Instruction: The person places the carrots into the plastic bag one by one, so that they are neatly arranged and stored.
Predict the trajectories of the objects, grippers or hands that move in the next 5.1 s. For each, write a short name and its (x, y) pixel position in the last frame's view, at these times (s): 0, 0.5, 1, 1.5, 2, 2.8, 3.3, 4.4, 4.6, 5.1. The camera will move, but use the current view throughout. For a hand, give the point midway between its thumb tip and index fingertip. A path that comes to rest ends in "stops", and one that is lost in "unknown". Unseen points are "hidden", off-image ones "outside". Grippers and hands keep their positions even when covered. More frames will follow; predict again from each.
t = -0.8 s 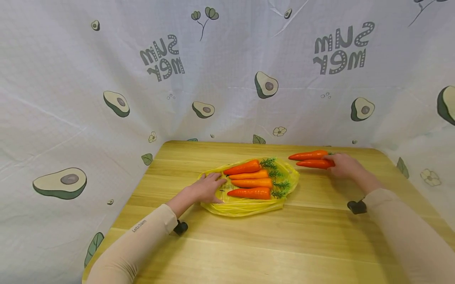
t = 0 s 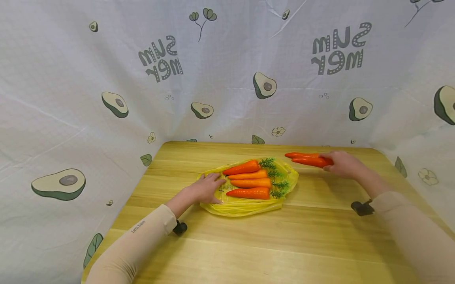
orange carrot with green leaves: (314, 162) (316, 157) (311, 156) (295, 159) (280, 166) (256, 173) stops
right hand: (332, 163) (332, 159) (326, 159) (311, 162) (296, 169) (274, 174) (270, 175) (287, 161) (295, 158) (310, 156)

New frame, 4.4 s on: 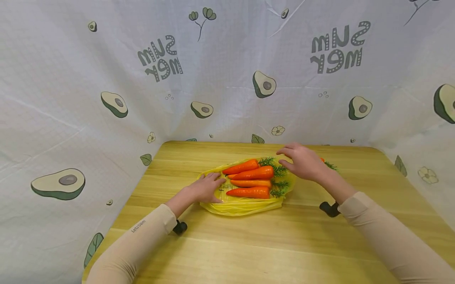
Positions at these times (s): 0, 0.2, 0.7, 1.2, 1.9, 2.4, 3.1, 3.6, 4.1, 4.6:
orange carrot with green leaves: (305, 159) (305, 159) (305, 159) (305, 159) (308, 159) (305, 160) (305, 160) (305, 158) (305, 156) (297, 154)
right hand: (287, 160) (295, 157) (310, 155) (322, 158) (324, 162) (324, 162) (326, 163) (326, 162) (325, 161) (318, 160)

